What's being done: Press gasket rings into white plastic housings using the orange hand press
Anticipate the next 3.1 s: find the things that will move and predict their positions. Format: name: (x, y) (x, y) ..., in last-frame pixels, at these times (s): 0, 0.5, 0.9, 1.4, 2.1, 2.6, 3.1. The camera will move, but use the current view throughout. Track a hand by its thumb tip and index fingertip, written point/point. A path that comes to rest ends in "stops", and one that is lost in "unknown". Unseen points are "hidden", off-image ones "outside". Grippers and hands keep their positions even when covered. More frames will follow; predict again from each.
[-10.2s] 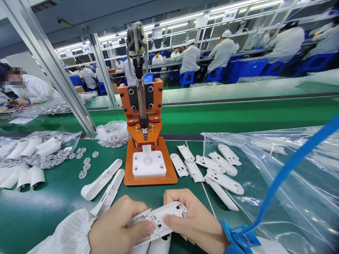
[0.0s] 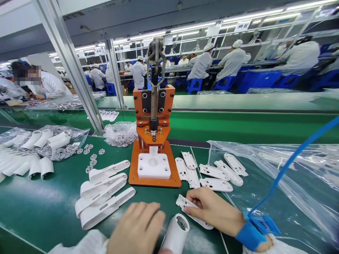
white plastic housing: (175, 235) (178, 241) (132, 220) (140, 234) (142, 239) (143, 239) (146, 247)
flat white plastic cover plate: (194, 212) (191, 195) (163, 241) (170, 242) (169, 236) (170, 240) (170, 246)
left hand: (171, 241)/(164, 213) (170, 234)/(178, 211) (139, 237)/(133, 205) (140, 235)/(148, 228) (150, 236)/(142, 240) (155, 236)/(138, 241) (160, 242)/(138, 246)
right hand: (184, 205)/(197, 208) (184, 183)/(197, 196) (177, 241)/(157, 235) (158, 235)/(162, 232) (160, 230)/(161, 225) (159, 233)/(158, 223) (166, 253)/(167, 253)

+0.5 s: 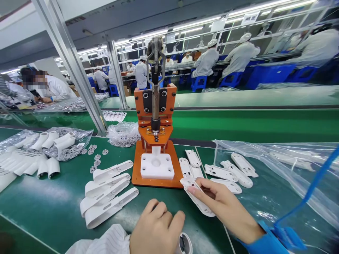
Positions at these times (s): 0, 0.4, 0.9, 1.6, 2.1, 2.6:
white plastic housing: (183, 245) (134, 222) (144, 236) (146, 241) (147, 241) (149, 249)
flat white plastic cover plate: (198, 197) (169, 244) (176, 246) (175, 239) (176, 244) (175, 249)
left hand: (175, 237)/(182, 213) (141, 239)/(135, 207) (144, 237)/(151, 230) (153, 238)/(146, 242) (159, 238)/(142, 243) (164, 245)/(142, 248)
right hand: (188, 184)/(202, 198) (181, 245)/(160, 237) (162, 238)/(166, 235) (164, 233)/(165, 228) (163, 235)/(162, 225) outside

